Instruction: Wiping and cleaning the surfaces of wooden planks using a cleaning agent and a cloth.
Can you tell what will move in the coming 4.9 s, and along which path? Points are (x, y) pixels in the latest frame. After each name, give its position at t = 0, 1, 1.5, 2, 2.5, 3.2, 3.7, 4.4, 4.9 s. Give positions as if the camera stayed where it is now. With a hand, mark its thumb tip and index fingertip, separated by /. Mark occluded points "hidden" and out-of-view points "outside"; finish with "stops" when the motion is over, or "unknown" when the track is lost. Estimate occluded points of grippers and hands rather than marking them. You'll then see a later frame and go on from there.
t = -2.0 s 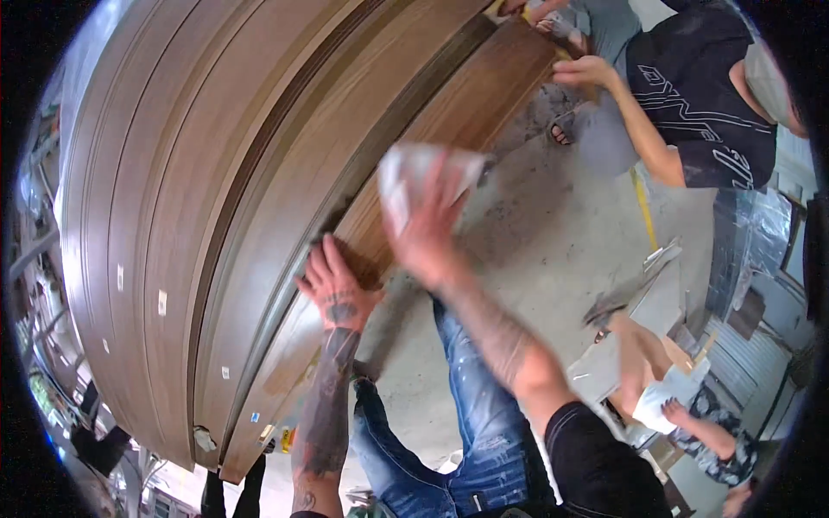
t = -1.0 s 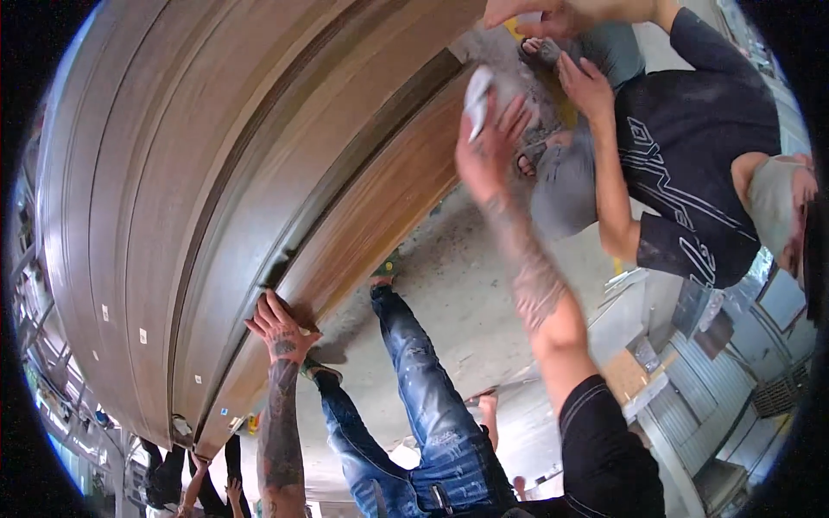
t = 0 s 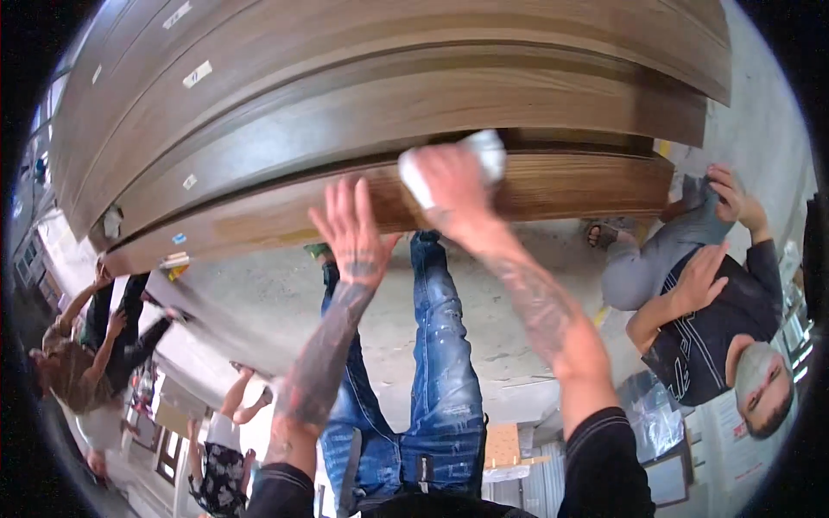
white cloth: (453, 166) (514, 192) (542, 205) (541, 212) (616, 191) (586, 200) (587, 206) (587, 197) (610, 184)
long brown wooden plank: (363, 201) (427, 184) (418, 185) (410, 186) (428, 178) stops
left hand: (396, 237)/(360, 181) (399, 240)/(380, 176) unknown

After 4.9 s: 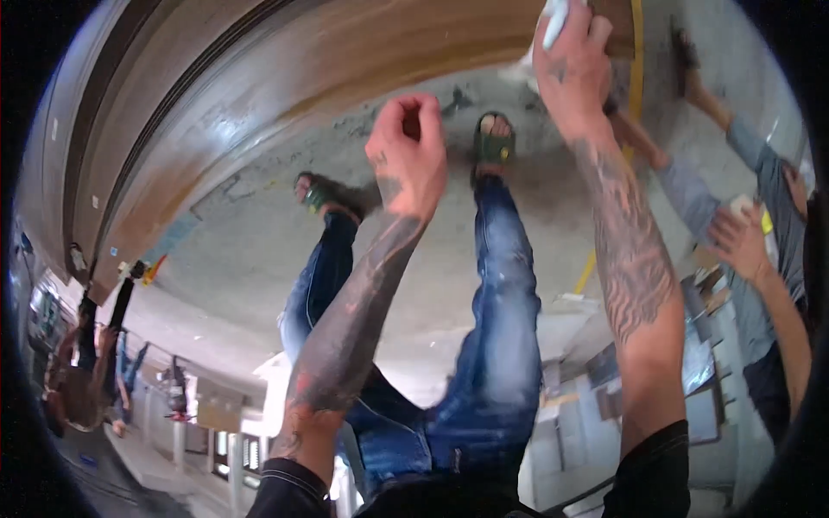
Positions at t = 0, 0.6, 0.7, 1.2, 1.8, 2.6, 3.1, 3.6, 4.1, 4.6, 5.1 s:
white cloth: (544, 36) outside outside (573, 41) outside (204, 132) (139, 229) (132, 220) (169, 171) outside (536, 29)
left hand: (433, 101)/(429, 102) (220, 112)/(206, 100) (214, 113)/(195, 106) (333, 228)/(318, 209) (407, 280)/(397, 243) (320, 354)/(300, 337) (260, 363)/(254, 349) (256, 354)/(255, 344) (248, 343)/(238, 327) (321, 278)/(314, 262) (291, 52)/(280, 23)
right hand: (536, 24)/outside (454, 24)/outside (456, 20)/outside (572, 43)/outside outside (209, 136)/(175, 106) (147, 231)/(122, 216) (141, 226)/(121, 216) (178, 192)/(167, 175) (426, 30)/outside (512, 42)/(514, 4)

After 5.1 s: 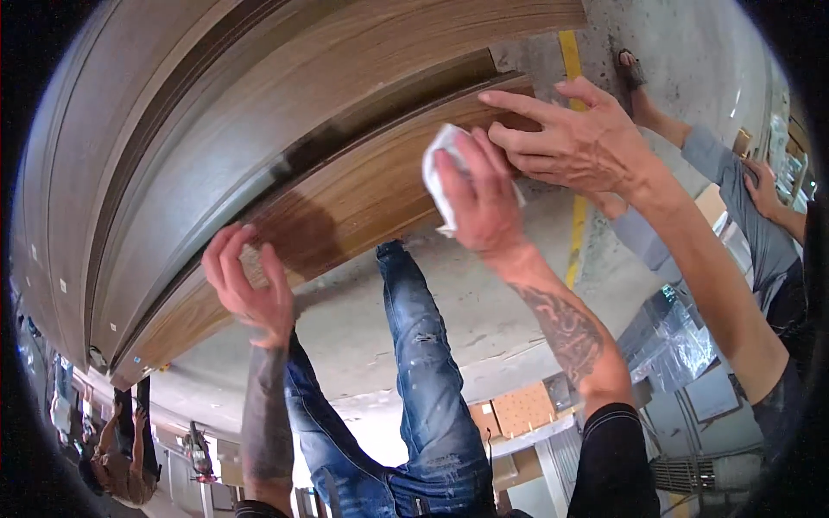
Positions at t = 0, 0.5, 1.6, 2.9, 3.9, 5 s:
white cloth: (453, 175) (439, 152) (435, 122) (429, 141) (380, 172) (620, 108)
long brown wooden plank: (266, 256) (254, 258) (231, 241) (240, 248) (162, 209) (162, 209)
left hand: (265, 248)/(248, 230) (262, 205)/(257, 194) (262, 187)/(261, 175) (272, 197)/(273, 187) (243, 260)/(237, 252) (155, 356)/(163, 369)
right hand: (436, 188)/(430, 160) (425, 173)/(432, 124) (384, 164)/(441, 103) (420, 155)/(471, 103) (367, 170)/(349, 118) (575, 107)/(597, 40)

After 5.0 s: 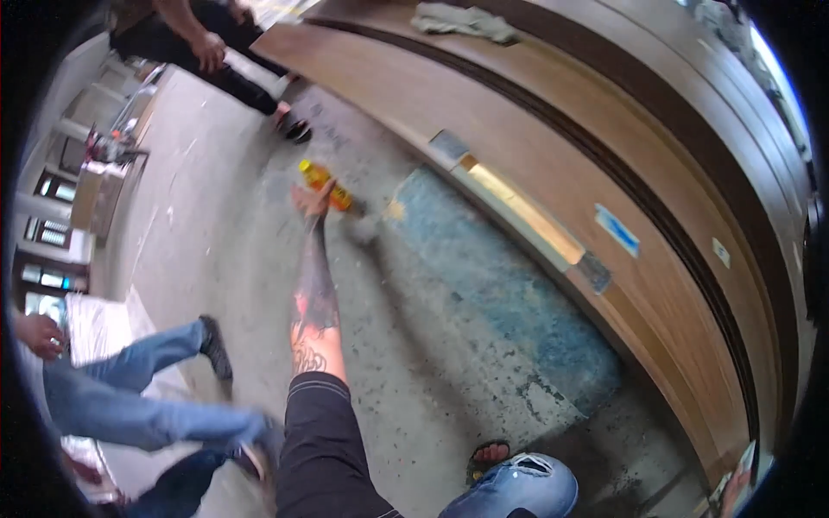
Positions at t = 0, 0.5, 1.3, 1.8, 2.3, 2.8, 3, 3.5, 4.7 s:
white cloth: (740, 473) (727, 467) (705, 501) (639, 489) (640, 488) (638, 489) (668, 510) hidden hidden
yellow-orange plastic bottle: (326, 186) (316, 180) (531, 408) (654, 488) (639, 488) (566, 406) (547, 378) (575, 407) hidden
long brown wooden plank: (661, 311) (661, 311) (661, 311) (661, 311) (661, 311) (661, 311) (661, 311) (661, 311) (601, 419)
left hand: (334, 178)/(293, 178) (328, 181)/(303, 178) (529, 431)/(545, 372) (641, 506)/(667, 483) (631, 507)/(659, 485) (572, 415)/(572, 393) (552, 387)/(546, 363) (554, 455)/(535, 432) (725, 449)/(733, 426)
right hand: (736, 469)/(745, 459) (721, 478)/(738, 456) (701, 507)/(717, 493) (649, 488)/(646, 477) (649, 486)/(646, 475) (649, 489)/(648, 479) (673, 510)/(678, 496) unknown

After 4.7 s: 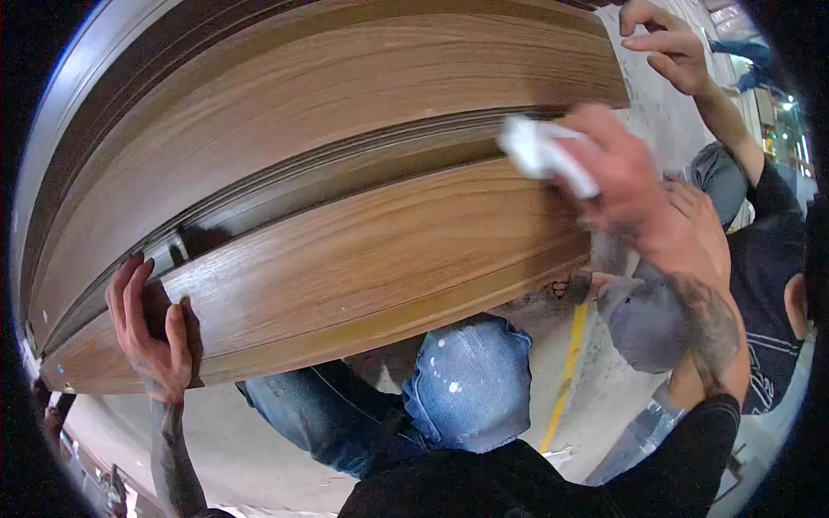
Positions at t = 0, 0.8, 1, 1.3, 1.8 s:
white cloth: (547, 153) (514, 162) (525, 162) (561, 157) (523, 163)
long brown wooden plank: (233, 311) (226, 317) (223, 309) (219, 310) (216, 316)
right hand: (508, 178)/(484, 148) (545, 181)/(531, 158) (547, 177)/(533, 152) (574, 166)/(569, 145) (523, 182)/(514, 152)

